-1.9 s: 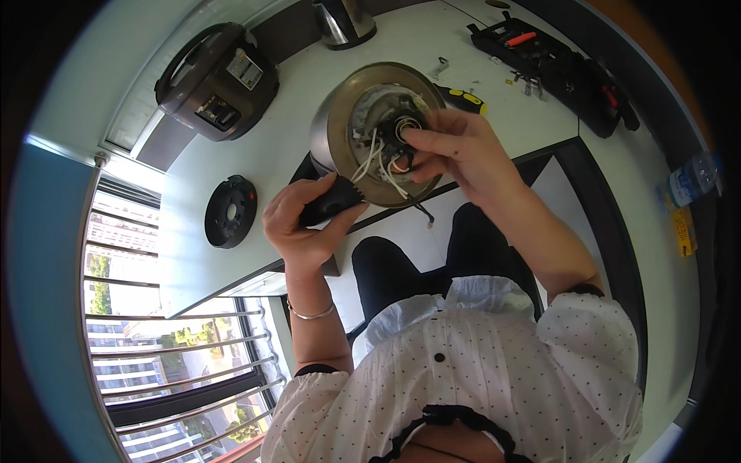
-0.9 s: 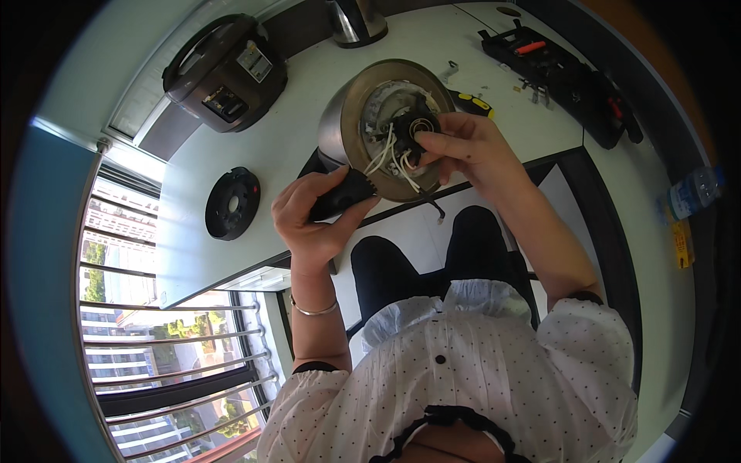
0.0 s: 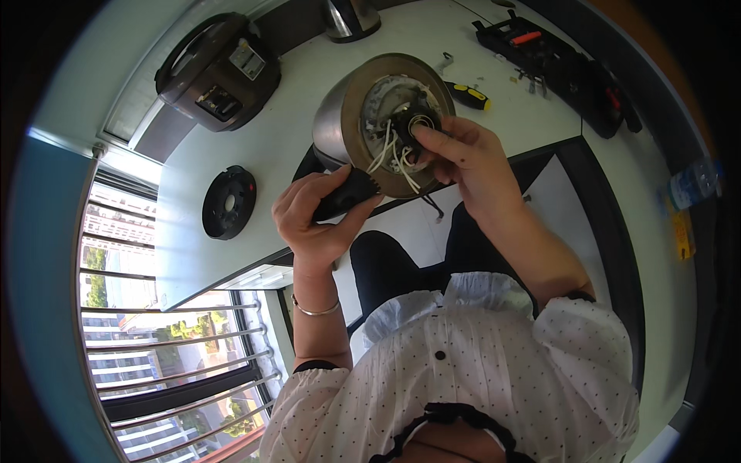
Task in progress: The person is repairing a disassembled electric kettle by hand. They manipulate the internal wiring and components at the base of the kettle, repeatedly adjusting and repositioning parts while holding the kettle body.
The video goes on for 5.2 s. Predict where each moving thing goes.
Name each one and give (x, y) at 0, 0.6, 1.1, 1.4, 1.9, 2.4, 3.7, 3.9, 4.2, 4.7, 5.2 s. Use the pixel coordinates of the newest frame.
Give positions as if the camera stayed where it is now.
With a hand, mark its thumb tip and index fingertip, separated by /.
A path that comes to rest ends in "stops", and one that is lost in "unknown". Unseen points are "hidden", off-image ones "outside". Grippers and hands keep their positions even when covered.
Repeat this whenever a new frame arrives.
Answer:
black kettle connector with white wires: (417, 126) (419, 125) (412, 124) (414, 124) (425, 133) (413, 126) (437, 131) (436, 131) (429, 132) (423, 125) (416, 122)
left hand: (371, 194)/(344, 175) (371, 193)/(345, 172) (366, 192)/(339, 173) (368, 193)/(342, 173) (377, 195)/(353, 175) (369, 192)/(342, 172) (389, 197)/(365, 175) (386, 194)/(361, 174) (378, 196)/(353, 176) (375, 194)/(349, 174) (372, 192)/(345, 170)
right hand: (420, 133)/(416, 135) (422, 131)/(417, 134) (412, 132)/(411, 132) (416, 129)/(411, 132) (423, 136)/(418, 135) (411, 133)/(412, 135) (438, 137)/(433, 142) (436, 138)/(434, 142) (432, 133)/(432, 131) (427, 126)/(428, 123) (420, 118)/(418, 123)

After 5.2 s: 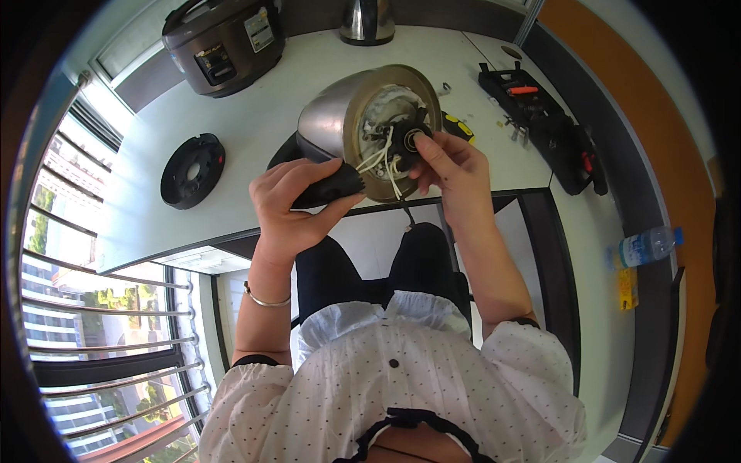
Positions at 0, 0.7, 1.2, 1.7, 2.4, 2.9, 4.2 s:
black kettle connector with white wires: (411, 139) (387, 126) (380, 125) (389, 126) (403, 129) (412, 152) (415, 142)
left hand: (351, 194)/(335, 165) (329, 184)/(304, 158) (323, 184)/(299, 157) (330, 188)/(307, 162) (343, 199)/(327, 173) stops
right hand: (418, 137)/(411, 141) (396, 126)/(396, 132) (391, 124)/(392, 130) (399, 125)/(398, 132) (417, 134)/(413, 101) (420, 153)/(416, 146) (425, 138)/(419, 139)

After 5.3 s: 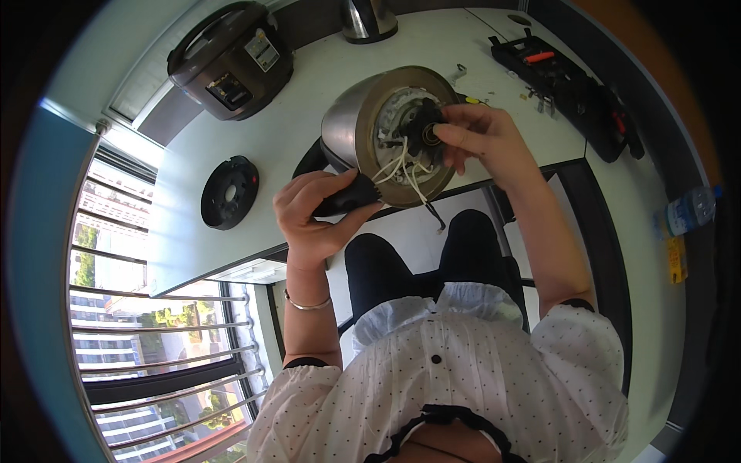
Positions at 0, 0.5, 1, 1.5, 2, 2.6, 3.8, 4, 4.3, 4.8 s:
steel electric kettle with open base: (386, 135) (384, 135) (367, 126) (366, 127) (359, 109) (362, 94) (358, 97) stops
black kettle connector with white wires: (428, 131) (425, 127) (383, 120) (384, 116) (364, 93) (367, 72) (364, 75) (364, 76) (366, 79) (367, 89)
left hand: (375, 201)/(352, 179) (369, 197)/(343, 173) (342, 189)/(311, 166) (341, 191)/(312, 166) (317, 165)/(291, 142) (310, 134)/(289, 112) (309, 138)/(289, 114) (308, 138)/(287, 114) (310, 139)/(288, 116) (307, 148)/(284, 124)
right hand: (437, 130)/(431, 118) (435, 129)/(431, 117) (391, 123)/(403, 125) (393, 121)/(404, 118) (410, 140)/(411, 50) (403, 110)/(411, 42) (389, 102)/(380, 72) (388, 103)/(378, 77) (390, 108)/(381, 83) (390, 119)/(382, 97)

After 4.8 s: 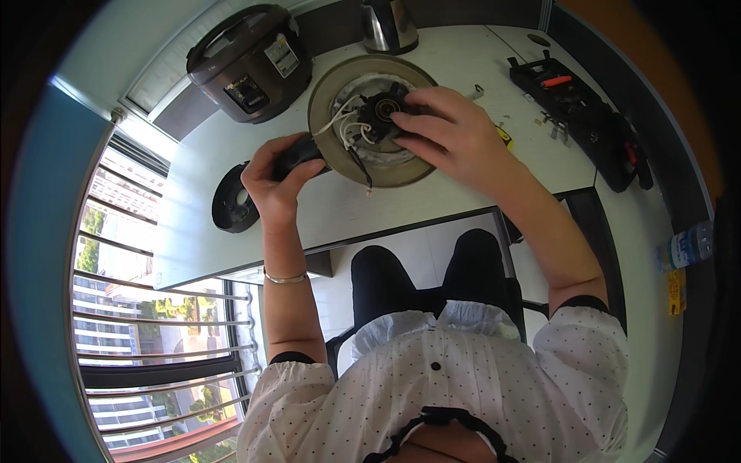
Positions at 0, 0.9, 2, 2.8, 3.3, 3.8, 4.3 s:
steel electric kettle with open base: (374, 120) (376, 142) (364, 136) (360, 134) (361, 133) (361, 131) (376, 123)
black kettle connector with white wires: (386, 109) (390, 159) (368, 167) (358, 169) (355, 164) (354, 161) (365, 146)
left hand: (322, 162)/(301, 137) (343, 205)/(317, 181) (348, 193)/(301, 152) (355, 178)/(298, 143) (351, 179)/(296, 141) (352, 177)/(304, 136) (367, 155)/(333, 105)
right hand: (406, 141)/(400, 119) (399, 172)/(410, 139) (384, 174)/(415, 109) (379, 176)/(411, 114) (391, 158)/(411, 118) (394, 151)/(412, 122) (402, 136)/(425, 93)

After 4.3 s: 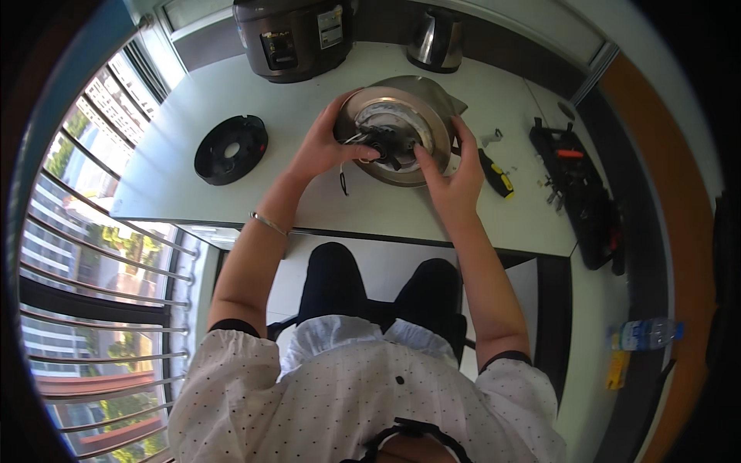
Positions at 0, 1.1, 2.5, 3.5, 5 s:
steel electric kettle with open base: (397, 128) (408, 128) (406, 126) (408, 124) (405, 105)
black kettle connector with white wires: (377, 146) (398, 148) (404, 147) (411, 143) (419, 106)
left hand: (375, 155)/(362, 94) (394, 156)/(370, 92) (395, 156)/(366, 91) (392, 150)/(369, 89) (355, 127)/(355, 80)
right hand: (418, 150)/(456, 120) (430, 150)/(467, 118) (430, 147)/(465, 119) (436, 140)/(467, 115) (440, 107)/(458, 93)

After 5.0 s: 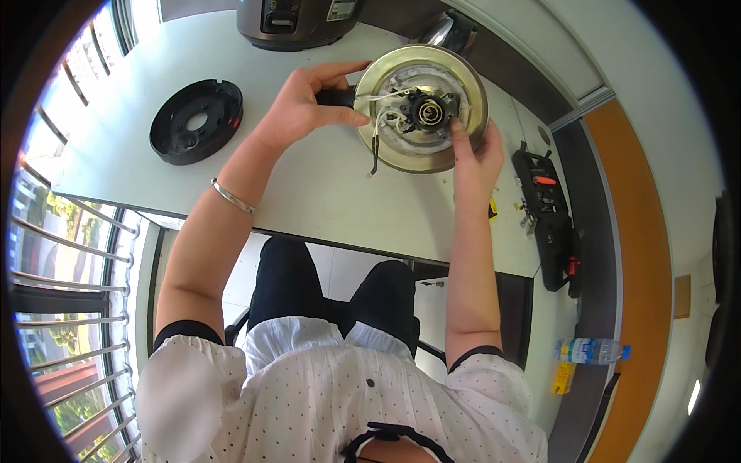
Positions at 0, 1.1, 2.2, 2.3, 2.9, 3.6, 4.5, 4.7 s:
steel electric kettle with open base: (419, 109) (418, 101) (431, 82) (430, 82) (427, 84) (423, 85) stops
black kettle connector with white wires: (430, 112) (422, 100) (441, 71) (441, 71) (436, 74) (425, 75) (424, 83) (421, 80)
left hand: (362, 121)/(372, 66) (358, 103)/(362, 57) (406, 136)/(410, 78) (406, 135)/(410, 78) (397, 135)/(406, 85) (392, 140)/(398, 88) (393, 146)/(402, 93) (389, 147)/(392, 94)
right hand: (454, 120)/(472, 108) (453, 106)/(466, 87) (465, 92)/(466, 87) (464, 91)/(466, 87) (461, 92)/(463, 86) (453, 95)/(460, 86) (448, 102)/(461, 90) (450, 103)/(459, 89)

